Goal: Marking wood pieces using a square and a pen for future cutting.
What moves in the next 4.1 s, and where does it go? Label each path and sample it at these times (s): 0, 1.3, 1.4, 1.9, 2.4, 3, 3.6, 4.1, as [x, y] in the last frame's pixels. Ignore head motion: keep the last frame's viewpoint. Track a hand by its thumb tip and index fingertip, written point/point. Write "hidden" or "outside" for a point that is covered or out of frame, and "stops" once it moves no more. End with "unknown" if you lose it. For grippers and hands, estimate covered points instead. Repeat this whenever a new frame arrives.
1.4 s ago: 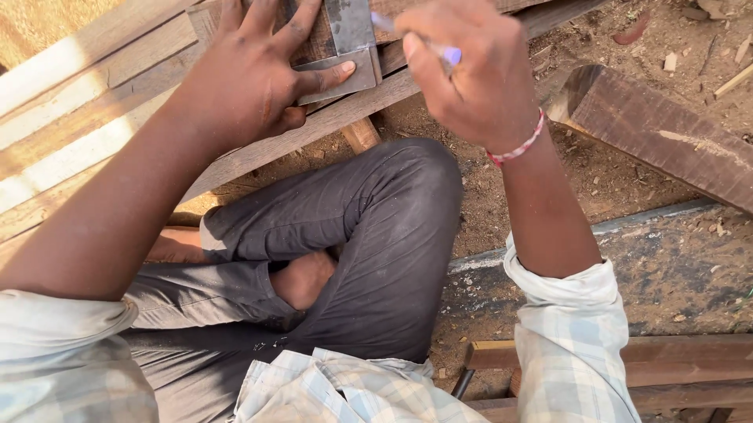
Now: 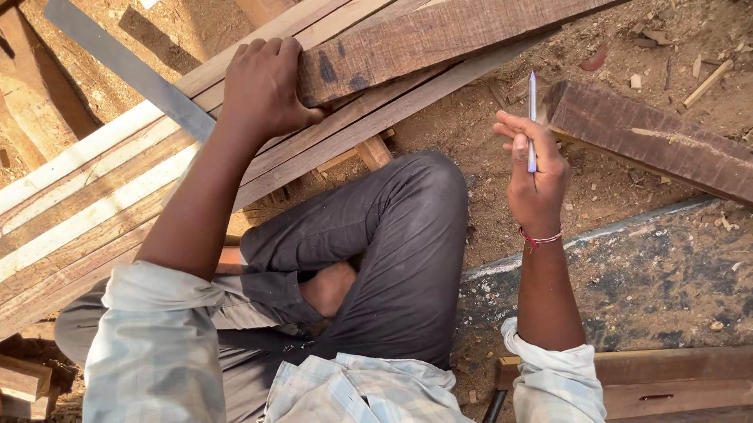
metal try square: [177, 106] [177, 106] [177, 106] [177, 106] [177, 106] [177, 106] [172, 130] [126, 114]
blue ballpoint pen: [532, 120] hidden hidden outside outside [170, 341] [195, 109] [134, 41]
dark brown plank with black stains: [482, 24] [527, 122] [549, 155] outside outside outside hidden hidden
long pale plank with holes: [200, 78] [200, 78] [200, 78] [200, 78] [200, 78] [200, 78] [200, 78] [98, 167]
left hand: [317, 115]/[289, 59] [354, 305]/[308, 262] [346, 339]/[289, 310] [287, 399]/[209, 410] outside outside [183, 260]/[107, 228] [144, 235]/[92, 219]
right hand: [519, 133]/[507, 117] [539, 107]/[531, 89] [527, 136]/[515, 112] outside/[206, 372] outside [179, 369]/[175, 349] [180, 155]/[181, 122] [146, 93]/[158, 72]

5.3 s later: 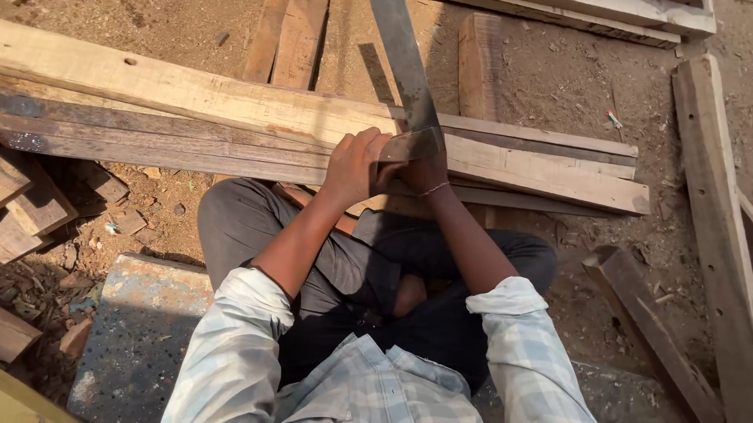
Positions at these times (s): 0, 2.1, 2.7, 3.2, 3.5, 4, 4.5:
metal try square: [418, 103] [535, 148] [533, 148] [536, 148] [536, 149] stops
blue ballpoint pen: hidden hidden hidden hidden [651, 180] [598, 154] [611, 161]
long pale plank with holes: [318, 120] [390, 100] [389, 99] [381, 97] [370, 94] stops
left hand: [398, 165]/[387, 133] [511, 161]/[553, 155] [513, 162]/[550, 155] [516, 166]/[541, 164] [514, 167]/[536, 166] [502, 173]/[534, 168] [495, 176]/[532, 169]

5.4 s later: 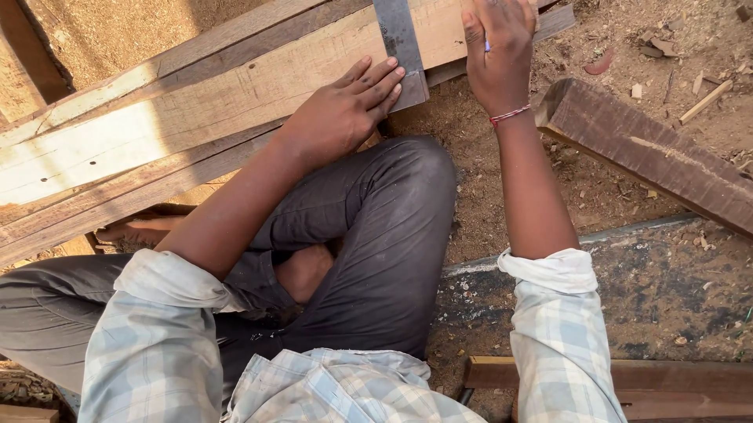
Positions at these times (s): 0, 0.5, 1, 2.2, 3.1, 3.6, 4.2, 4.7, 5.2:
metal try square: [401, 42] [398, 42] [397, 40] [29, 99] [34, 127] [191, 96] [294, 85] [296, 78] [294, 78]
blue ballpoint pen: [485, 29] [486, 25] [448, 34] [223, 63] outside outside outside outside outside
long pale plank with holes: [165, 118] [163, 121] [163, 121] [158, 154] [538, 63] [510, 27] [482, 25] stops
left hand: [372, 115]/[397, 85] [367, 114]/[395, 83] [363, 114]/[395, 83] [42, 187]/[31, 136] [29, 233]/[49, 172] [212, 183]/[187, 137] [275, 164]/[299, 133] [275, 157]/[301, 127] [276, 154]/[298, 124]
right hand: [470, 14]/outside [472, 19]/[476, 11] [458, 42]/[452, 31] [242, 173]/[226, 86] [534, 91]/[564, 2] [525, 52]/outside [522, 48]/outside [522, 48]/outside [522, 49]/outside

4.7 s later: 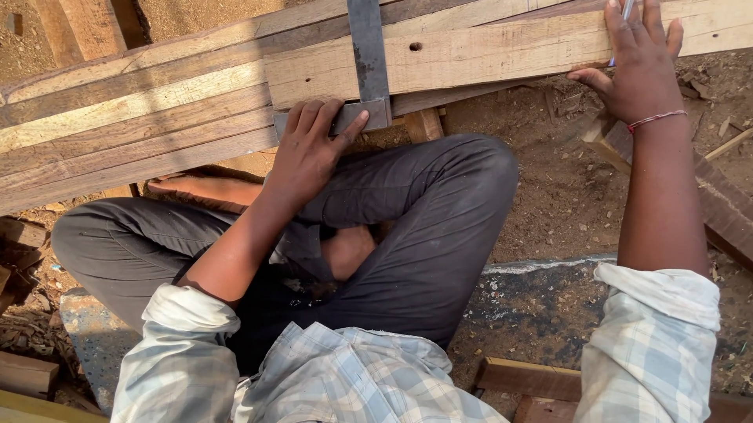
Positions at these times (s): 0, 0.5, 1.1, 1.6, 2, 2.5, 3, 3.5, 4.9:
blue ballpoint pen: [625, 14] [622, 31] [619, 59] [618, 65] [618, 67] [507, 57] [417, 84] [445, 50] [454, 51]
right hand: [569, 78]/[618, 12] [573, 78]/[615, 6] [576, 79]/[616, 18] [572, 80]/[616, 13] [568, 82]/[615, 7] [498, 63]/[499, 41] [415, 87]/[407, 77] [444, 57]/[442, 35] [445, 55]/[443, 33]

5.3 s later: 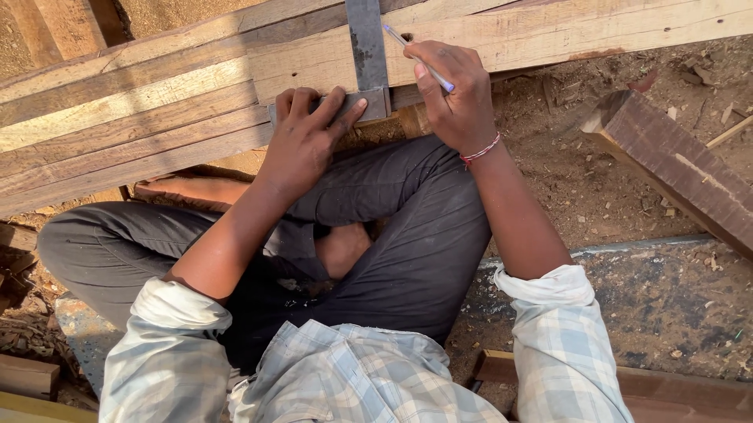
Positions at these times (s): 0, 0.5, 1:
blue ballpoint pen: [418, 58] [431, 75] [438, 129]
right hand: [420, 68]/[410, 50] [427, 80]/[418, 72] [433, 129]/[427, 120]

